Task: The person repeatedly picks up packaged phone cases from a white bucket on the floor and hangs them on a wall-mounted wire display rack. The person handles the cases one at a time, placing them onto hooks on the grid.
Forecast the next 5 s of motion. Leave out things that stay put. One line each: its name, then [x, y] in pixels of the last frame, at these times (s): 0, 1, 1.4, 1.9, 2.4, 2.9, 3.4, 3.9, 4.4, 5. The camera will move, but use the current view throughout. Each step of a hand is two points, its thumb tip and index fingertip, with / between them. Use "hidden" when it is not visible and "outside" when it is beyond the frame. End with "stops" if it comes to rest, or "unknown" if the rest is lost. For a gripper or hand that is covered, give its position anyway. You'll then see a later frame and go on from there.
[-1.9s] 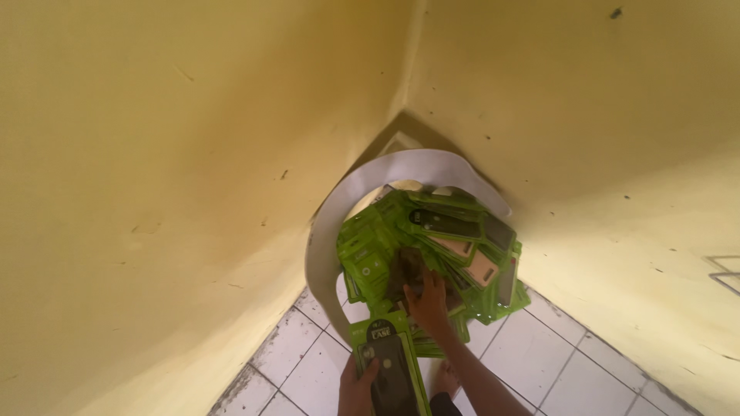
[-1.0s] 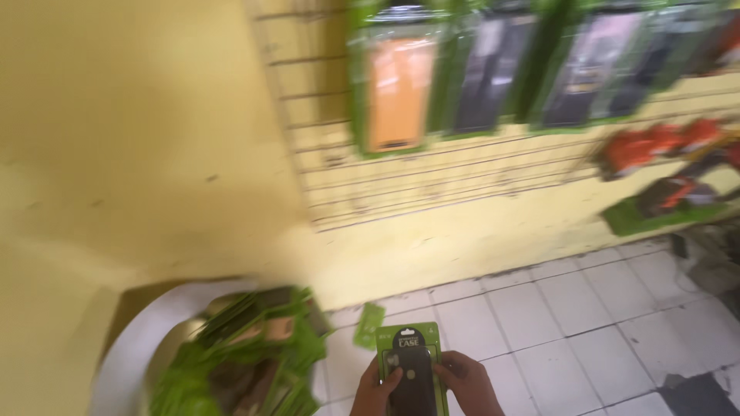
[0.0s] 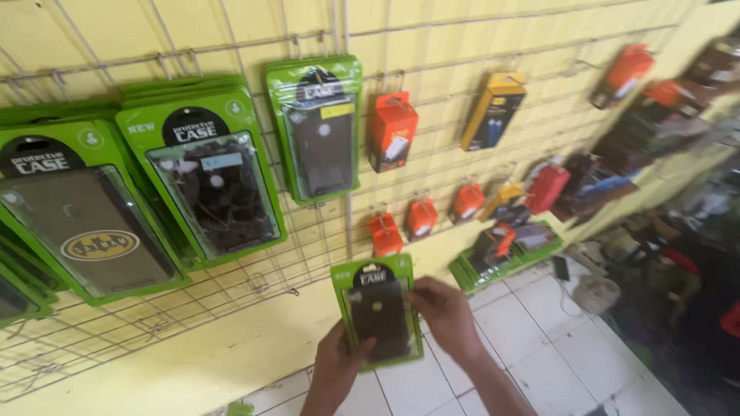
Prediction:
green-packaged black phone case: [377, 314] [371, 127] [363, 123] [362, 120] [362, 115] hidden hidden hidden hidden hidden
left hand: [373, 343]/[367, 319] [352, 180]/[335, 175] [348, 177]/[330, 178] [346, 179]/[331, 180] [346, 240]/[329, 232] outside outside outside outside outside
right hand: [409, 299]/[409, 297] [404, 114]/[410, 88] [394, 107]/[385, 79] [395, 116]/[388, 81] [397, 211]/[394, 193] [305, 383]/[293, 385] outside outside outside outside

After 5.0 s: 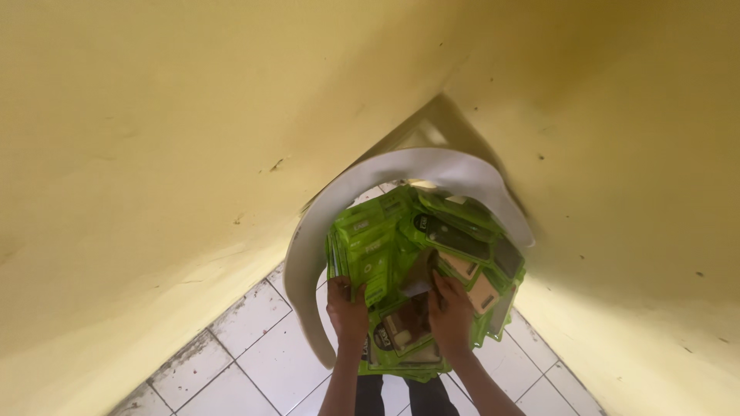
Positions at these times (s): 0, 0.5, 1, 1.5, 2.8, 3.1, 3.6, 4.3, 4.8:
green-packaged smoky gray phone case: [369, 269] outside outside outside outside outside outside outside outside
dark brown wiping cloth: [422, 273] [508, 370] outside hidden outside outside hidden hidden hidden
left hand: [363, 287]/[351, 280] [325, 357]/[353, 312] outside outside outside outside outside outside outside
right hand: [433, 292]/[435, 272] [496, 394]/[515, 360] outside unknown

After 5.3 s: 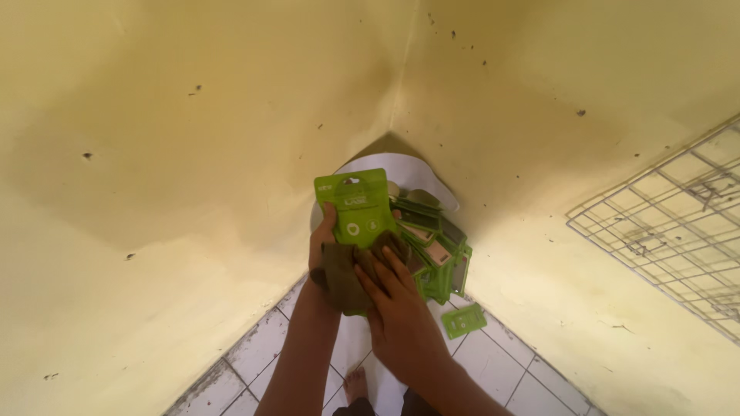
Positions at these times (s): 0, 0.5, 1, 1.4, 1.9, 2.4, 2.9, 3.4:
green-packaged smoky gray phone case: [357, 239] [328, 303] [360, 322] [412, 308] outside outside outside outside
dark brown wiping cloth: [353, 272] [403, 288] [390, 269] [394, 266] [394, 266] hidden hidden hidden
left hand: [326, 200]/[375, 191] [298, 279]/[327, 273] [332, 307]/[357, 296] [394, 302]/[402, 293] outside/[596, 385] outside outside outside
right hand: [370, 305]/[356, 265] [406, 295]/[403, 281] [393, 281]/[392, 265] [408, 321]/[416, 301] outside outside outside unknown

